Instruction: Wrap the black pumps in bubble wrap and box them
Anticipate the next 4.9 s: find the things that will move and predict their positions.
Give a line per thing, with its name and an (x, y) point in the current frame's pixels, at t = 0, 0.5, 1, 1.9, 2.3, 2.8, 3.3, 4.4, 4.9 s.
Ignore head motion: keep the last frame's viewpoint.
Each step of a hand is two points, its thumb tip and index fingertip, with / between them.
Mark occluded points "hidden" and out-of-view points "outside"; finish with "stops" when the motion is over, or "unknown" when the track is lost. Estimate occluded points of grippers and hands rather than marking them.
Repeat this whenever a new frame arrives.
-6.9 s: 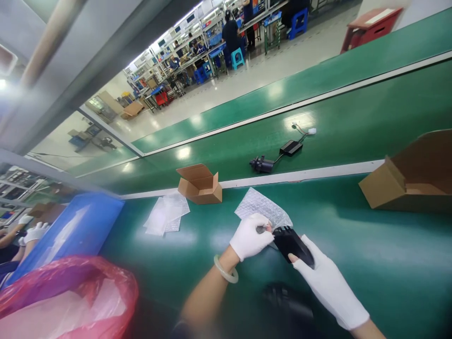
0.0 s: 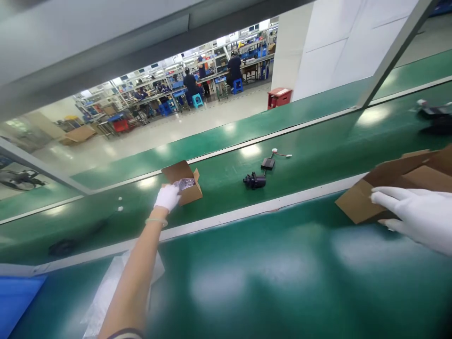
bubble wrap bag: (184, 185) (6, 294) (6, 294) (6, 294) (6, 294) (6, 294) (6, 294) (6, 294) hidden
open brown cardboard box: (184, 185) (15, 289) stops
black pump with cabled control box: (257, 178) (243, 182) (233, 198) (250, 335) outside (239, 318) (241, 308) hidden outside
bubble wrap bag: hidden hidden hidden (127, 289) (127, 289) (127, 289) (126, 279) (193, 293) (200, 290)
left hand: (179, 195)/(179, 189) (243, 191)/(230, 174) (232, 210)/(228, 196) (259, 317)/(252, 281) outside/(266, 319) (227, 296)/(219, 287) (145, 282)/(147, 280) (204, 290)/(206, 296) (236, 319)/(237, 314)

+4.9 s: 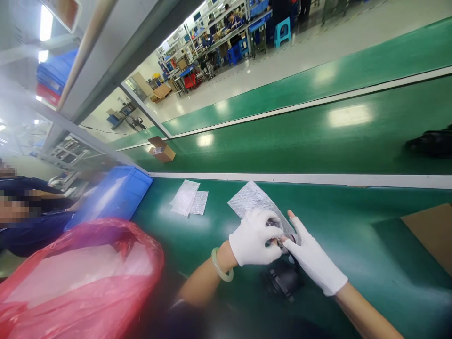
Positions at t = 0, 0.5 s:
black pump with cabled control box: (282, 266) (288, 273)
bubble wrap bag: (256, 207) (271, 218)
left hand: (277, 245)/(278, 244) (298, 270)/(303, 267)

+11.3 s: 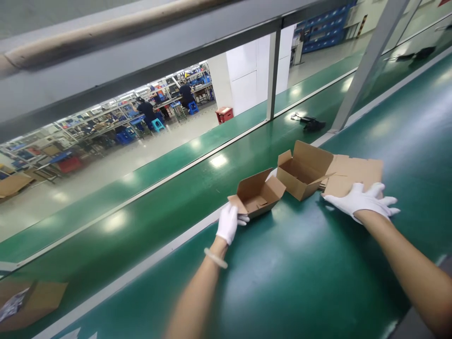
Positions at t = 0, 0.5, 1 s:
open brown cardboard box: (257, 196) (274, 180) (274, 180)
foldable brown cardboard box: (355, 177) (311, 216) (235, 285)
left hand: (239, 202)/(241, 209) (229, 224)/(234, 224) (197, 285)/(198, 264)

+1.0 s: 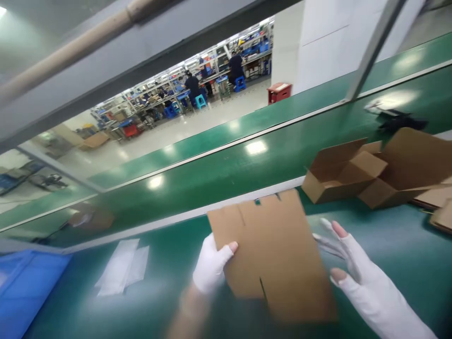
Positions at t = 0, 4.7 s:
foldable brown cardboard box: (274, 254) (170, 261)
black pump with cabled control box: (399, 121) (248, 211)
left hand: (238, 240)/(237, 227) (187, 277)/(189, 274)
right hand: (322, 266)/(323, 229) (258, 212)/(246, 202)

